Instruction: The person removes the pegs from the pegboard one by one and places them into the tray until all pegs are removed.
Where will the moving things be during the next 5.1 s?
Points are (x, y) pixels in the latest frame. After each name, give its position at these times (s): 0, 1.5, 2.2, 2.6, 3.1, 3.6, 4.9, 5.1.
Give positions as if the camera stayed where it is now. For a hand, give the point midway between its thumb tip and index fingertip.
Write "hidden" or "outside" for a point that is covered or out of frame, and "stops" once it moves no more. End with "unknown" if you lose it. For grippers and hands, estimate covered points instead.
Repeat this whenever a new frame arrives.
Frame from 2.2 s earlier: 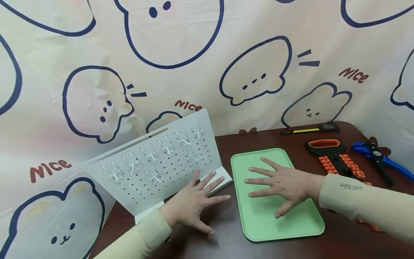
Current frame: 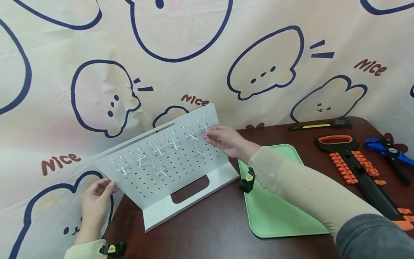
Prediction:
white metal peg hook: (206, 126) (250, 155) hidden hidden hidden hidden (251, 155) (251, 155)
white metal peg hook: (191, 135) (191, 135) (191, 135) (191, 135) (191, 135) (190, 135) (256, 137) (259, 139)
right hand: (202, 131) (247, 160) (235, 152) (217, 148) (204, 139) (190, 140) (257, 145) (260, 147)

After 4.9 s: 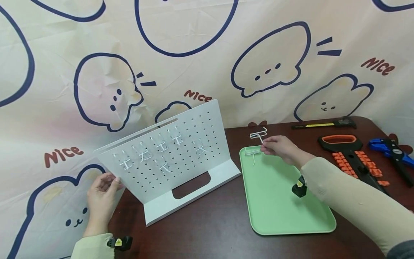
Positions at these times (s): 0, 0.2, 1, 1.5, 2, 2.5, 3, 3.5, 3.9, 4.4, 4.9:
white metal peg hook: (259, 135) (261, 137) (262, 146) (262, 150) stops
white metal peg hook: (177, 138) (177, 138) (177, 138) (177, 138) (177, 138) (177, 138) (177, 138) (177, 138) (177, 138) (176, 136) (217, 128)
right hand: (259, 143) (263, 145) (263, 153) (261, 159) (257, 152) (224, 138) (193, 136) (176, 141) (170, 144) (172, 146) (212, 137)

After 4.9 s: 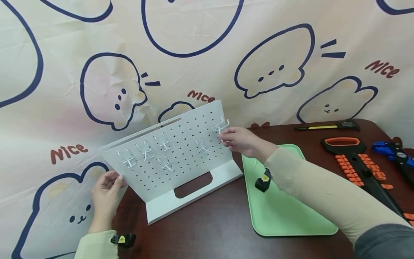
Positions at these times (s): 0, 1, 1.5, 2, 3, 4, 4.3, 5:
white metal peg hook: (220, 128) (269, 136) (274, 137) (277, 143) (276, 150) stops
right hand: (215, 137) (265, 144) (270, 145) (272, 150) (272, 155) (273, 153) (256, 140) (195, 134)

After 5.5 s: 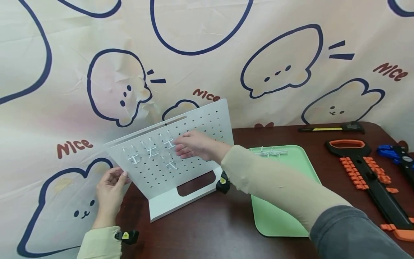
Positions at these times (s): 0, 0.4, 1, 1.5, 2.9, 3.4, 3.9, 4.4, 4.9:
white metal peg hook: (169, 142) (168, 141) (204, 127) (238, 119) (291, 144) (289, 149) (287, 150) stops
right hand: (170, 143) (167, 150) (202, 138) (237, 130) (287, 152) (285, 157) (284, 159) stops

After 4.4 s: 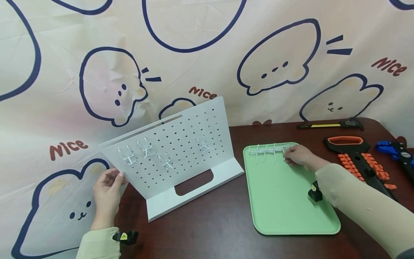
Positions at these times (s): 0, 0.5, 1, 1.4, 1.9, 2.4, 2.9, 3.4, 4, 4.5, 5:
white metal peg hook: (148, 149) (148, 149) (148, 149) (148, 149) (148, 149) (148, 149) (147, 150) (149, 153) (211, 126) (249, 127) (269, 130)
right hand: (280, 157) (280, 157) (285, 140) (262, 127) (206, 125) (165, 135) (143, 154) (145, 163) (208, 137) (245, 135) (267, 137)

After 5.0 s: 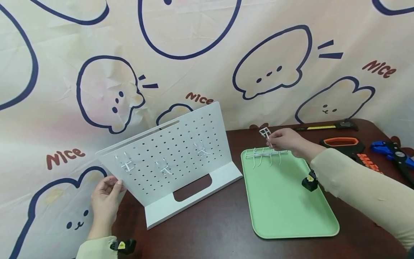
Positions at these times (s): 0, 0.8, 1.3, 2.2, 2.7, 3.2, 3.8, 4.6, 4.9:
white metal peg hook: (265, 132) (288, 143) (288, 147) (287, 150) stops
right hand: (264, 140) (285, 150) (287, 153) (286, 155) (287, 146) (252, 128) (191, 137) (123, 172) (122, 184)

